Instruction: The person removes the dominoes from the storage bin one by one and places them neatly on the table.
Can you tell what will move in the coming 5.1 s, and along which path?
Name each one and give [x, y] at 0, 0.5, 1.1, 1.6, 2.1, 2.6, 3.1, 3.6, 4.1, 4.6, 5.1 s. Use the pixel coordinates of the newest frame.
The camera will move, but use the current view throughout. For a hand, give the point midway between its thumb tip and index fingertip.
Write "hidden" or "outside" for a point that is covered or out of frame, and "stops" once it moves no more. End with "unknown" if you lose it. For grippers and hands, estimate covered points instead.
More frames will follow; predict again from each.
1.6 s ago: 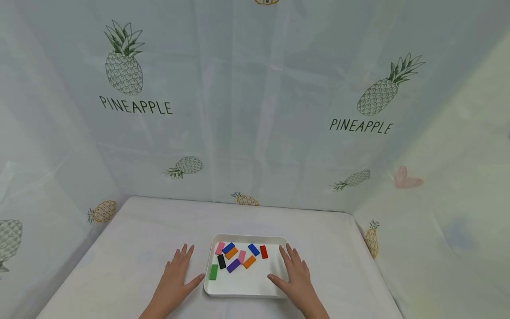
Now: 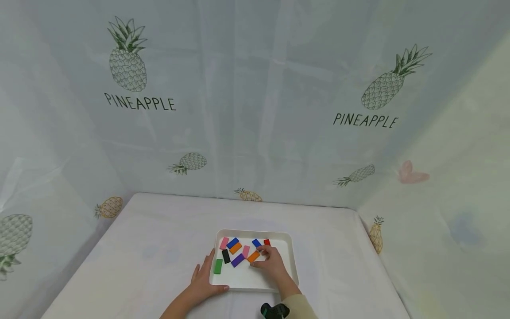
orange domino: [253, 256] [253, 256] [254, 256] [254, 256] [255, 256] [255, 258] [269, 252] [291, 244] [301, 249] [302, 254] [302, 255]
right hand: [254, 261] [254, 262] [254, 262] [255, 261] [253, 261] [254, 262] [267, 257] [291, 249] [303, 253] [304, 258] [304, 260]

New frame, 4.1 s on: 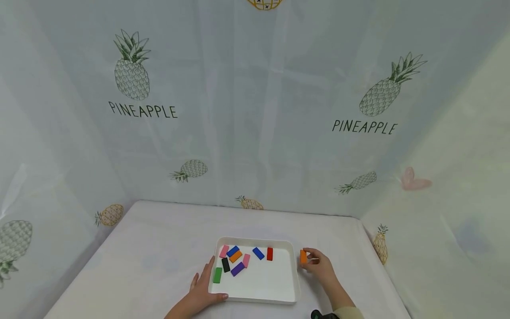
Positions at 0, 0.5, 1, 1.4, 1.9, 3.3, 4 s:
right hand: [304, 262] [305, 267] [305, 269] [305, 269] [306, 263] [269, 259] [269, 258]

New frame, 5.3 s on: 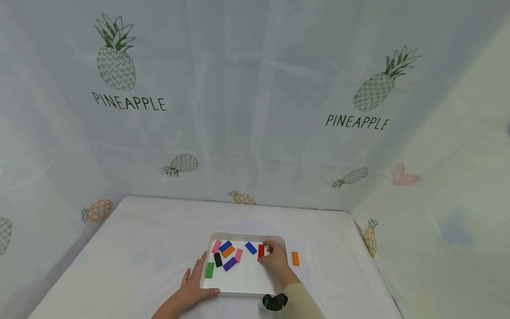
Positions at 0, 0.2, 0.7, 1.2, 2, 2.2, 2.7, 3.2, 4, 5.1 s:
red domino: [261, 251] [260, 251] [259, 254] [260, 256] [282, 248] [288, 249] [300, 252] [304, 257] stops
right hand: [261, 255] [260, 257] [259, 259] [260, 262] [282, 253] [289, 253] [302, 257] [306, 263] stops

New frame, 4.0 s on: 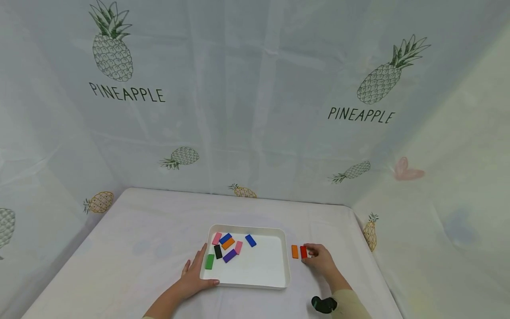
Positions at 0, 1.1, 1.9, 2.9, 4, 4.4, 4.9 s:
right hand: [306, 257] [306, 255] [277, 243] [251, 247] stops

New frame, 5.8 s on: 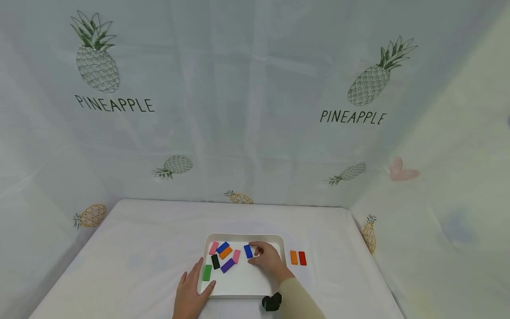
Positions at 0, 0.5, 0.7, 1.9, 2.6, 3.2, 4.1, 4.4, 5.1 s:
blue domino: [248, 251] [248, 251] [249, 252] [258, 264] [279, 257] [305, 251] [311, 258] stops
right hand: [249, 257] [249, 256] [249, 258] [258, 270] [280, 262] [308, 257] [314, 263] stops

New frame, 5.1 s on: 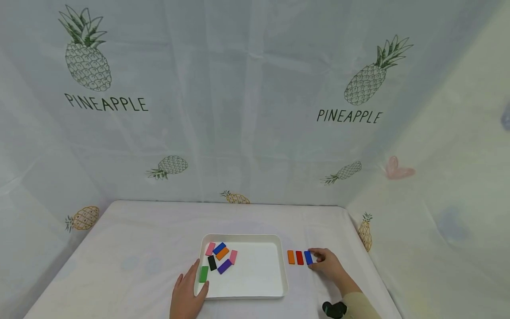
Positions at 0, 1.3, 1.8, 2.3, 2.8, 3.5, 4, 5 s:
right hand: [312, 262] [280, 252] [255, 258] [236, 264] [229, 268] [227, 270] stops

